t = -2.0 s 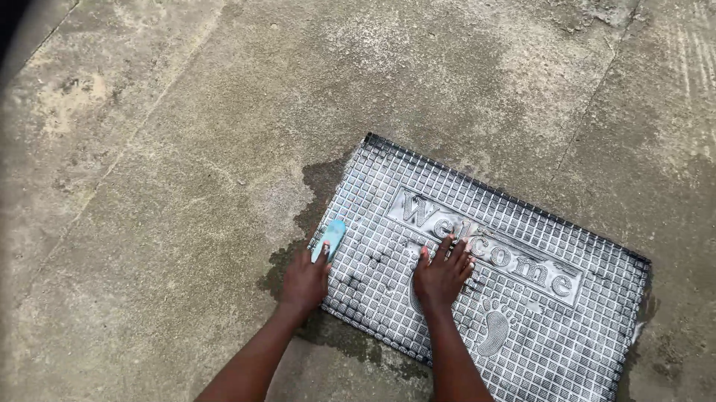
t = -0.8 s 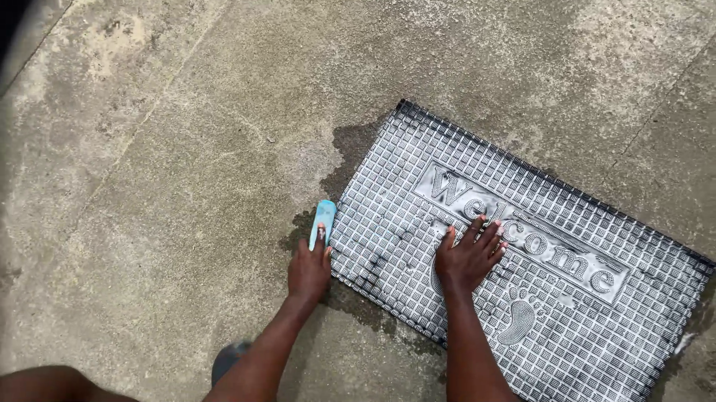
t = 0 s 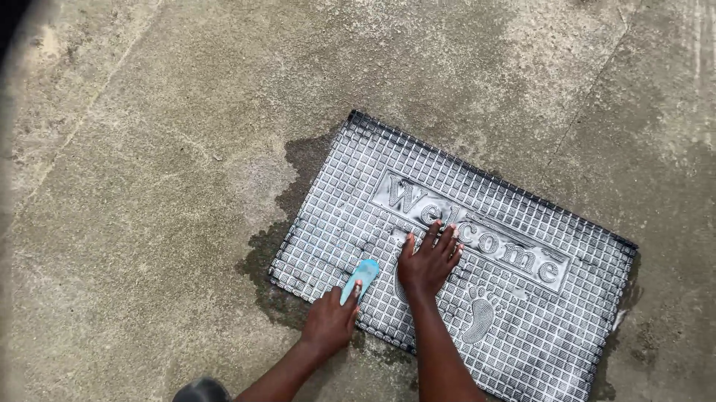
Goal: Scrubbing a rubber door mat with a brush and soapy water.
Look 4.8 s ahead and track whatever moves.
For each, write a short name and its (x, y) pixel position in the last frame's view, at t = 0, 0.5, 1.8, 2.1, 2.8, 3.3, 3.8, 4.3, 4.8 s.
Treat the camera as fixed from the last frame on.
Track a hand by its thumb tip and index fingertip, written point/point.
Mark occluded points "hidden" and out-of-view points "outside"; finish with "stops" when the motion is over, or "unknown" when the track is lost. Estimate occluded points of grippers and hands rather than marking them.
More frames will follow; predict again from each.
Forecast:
light blue scrub brush: (348, 293) (350, 255) (393, 229) (410, 232) (434, 226) (415, 227) (434, 250) (541, 261) (527, 244)
left hand: (356, 312)/(357, 286) (357, 272)/(359, 245) (403, 238)/(405, 215) (410, 226)/(402, 197) (399, 216)/(392, 182) stops
right hand: (415, 233)/(444, 220) (409, 236)/(440, 221) (410, 237)/(433, 222) (395, 248)/(422, 227) (416, 235)/(438, 213) (399, 236)/(416, 212) (416, 257)/(439, 237) (531, 268)/(518, 239) (524, 259)/(505, 231)

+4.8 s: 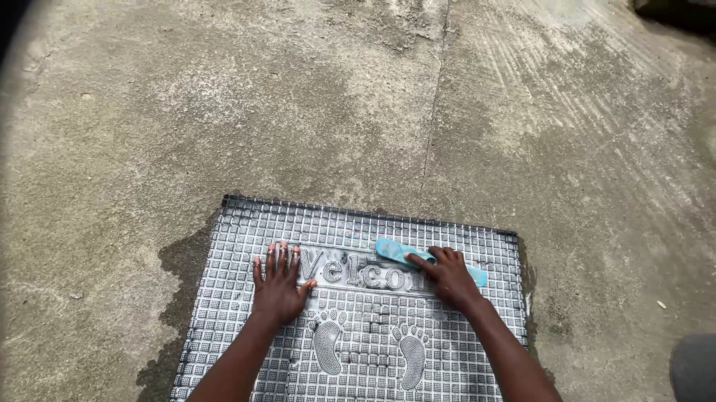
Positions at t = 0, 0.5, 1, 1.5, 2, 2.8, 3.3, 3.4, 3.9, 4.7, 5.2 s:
light blue scrub brush: (430, 261) (322, 246) (394, 242) (440, 226) (445, 214) (504, 220) (469, 227) (505, 245) (433, 272) (495, 316) (392, 319)
left hand: (313, 278)/(295, 245) (310, 277)/(293, 249) (303, 271)/(286, 239) (318, 272)/(300, 240) (313, 272)/(295, 240) (311, 274)/(294, 242) (308, 274)/(291, 241) (308, 275)/(292, 244) (309, 272)/(297, 243) stops
right hand: (432, 275)/(409, 255) (321, 269)/(306, 242) (384, 250)/(390, 226) (429, 229)/(442, 208) (436, 219)/(442, 201) (495, 226)/(506, 209) (458, 235)/(462, 215) (496, 246)/(506, 229) (428, 285)/(423, 262) (481, 322)/(496, 301) (381, 337)/(385, 306)

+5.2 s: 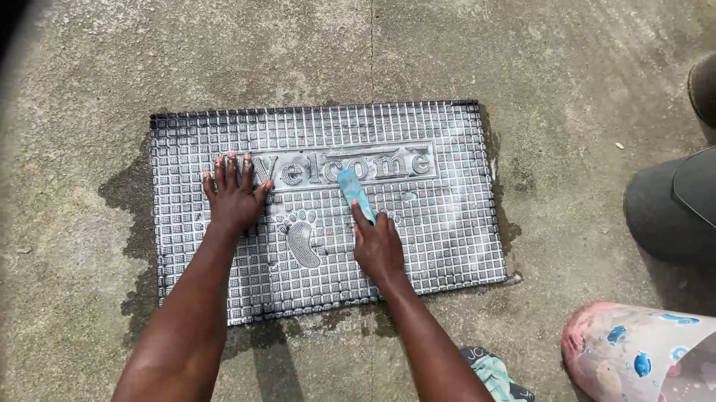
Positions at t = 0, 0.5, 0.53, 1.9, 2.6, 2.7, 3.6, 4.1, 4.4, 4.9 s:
light blue scrub brush: (365, 212) (338, 235) (326, 232) (479, 179) (478, 109) (475, 99) (481, 120) (398, 124) (448, 148) (418, 130)
left hand: (267, 182)/(246, 156) (272, 203)/(248, 179) (271, 203)/(248, 178) (403, 181)/(388, 153) (404, 182)/(391, 153) (402, 181)/(390, 154) (389, 199)/(393, 159) (383, 207)/(386, 167) (350, 177)/(332, 144) (238, 169)/(213, 139)
right hand: (357, 231)/(355, 201) (327, 254)/(334, 221) (325, 253)/(331, 220) (466, 186)/(476, 166) (469, 107)/(476, 87) (468, 97)/(475, 79) (470, 128)/(473, 107) (388, 136)/(388, 113) (439, 142)/(451, 126) (406, 139)/(410, 116)

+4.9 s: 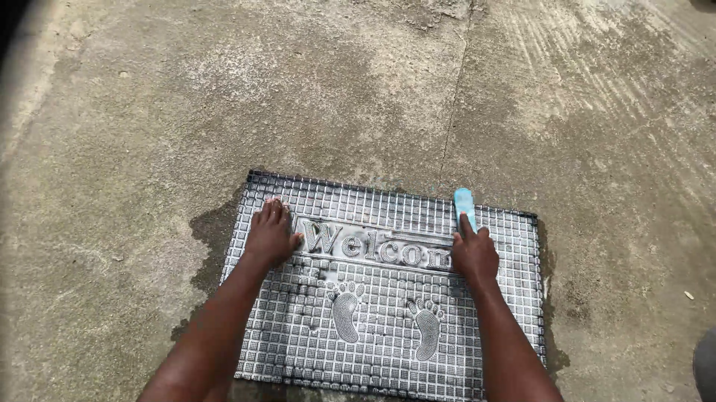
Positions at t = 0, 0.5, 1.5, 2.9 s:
light blue scrub brush: (469, 229) (322, 236) (386, 203) (384, 239)
left hand: (299, 235)/(285, 205) (280, 234)/(279, 214) (273, 233)/(256, 207) (261, 236)/(247, 211)
right hand: (456, 235)/(464, 214) (313, 251)/(320, 222) (373, 202)/(387, 184) (375, 250)/(380, 225)

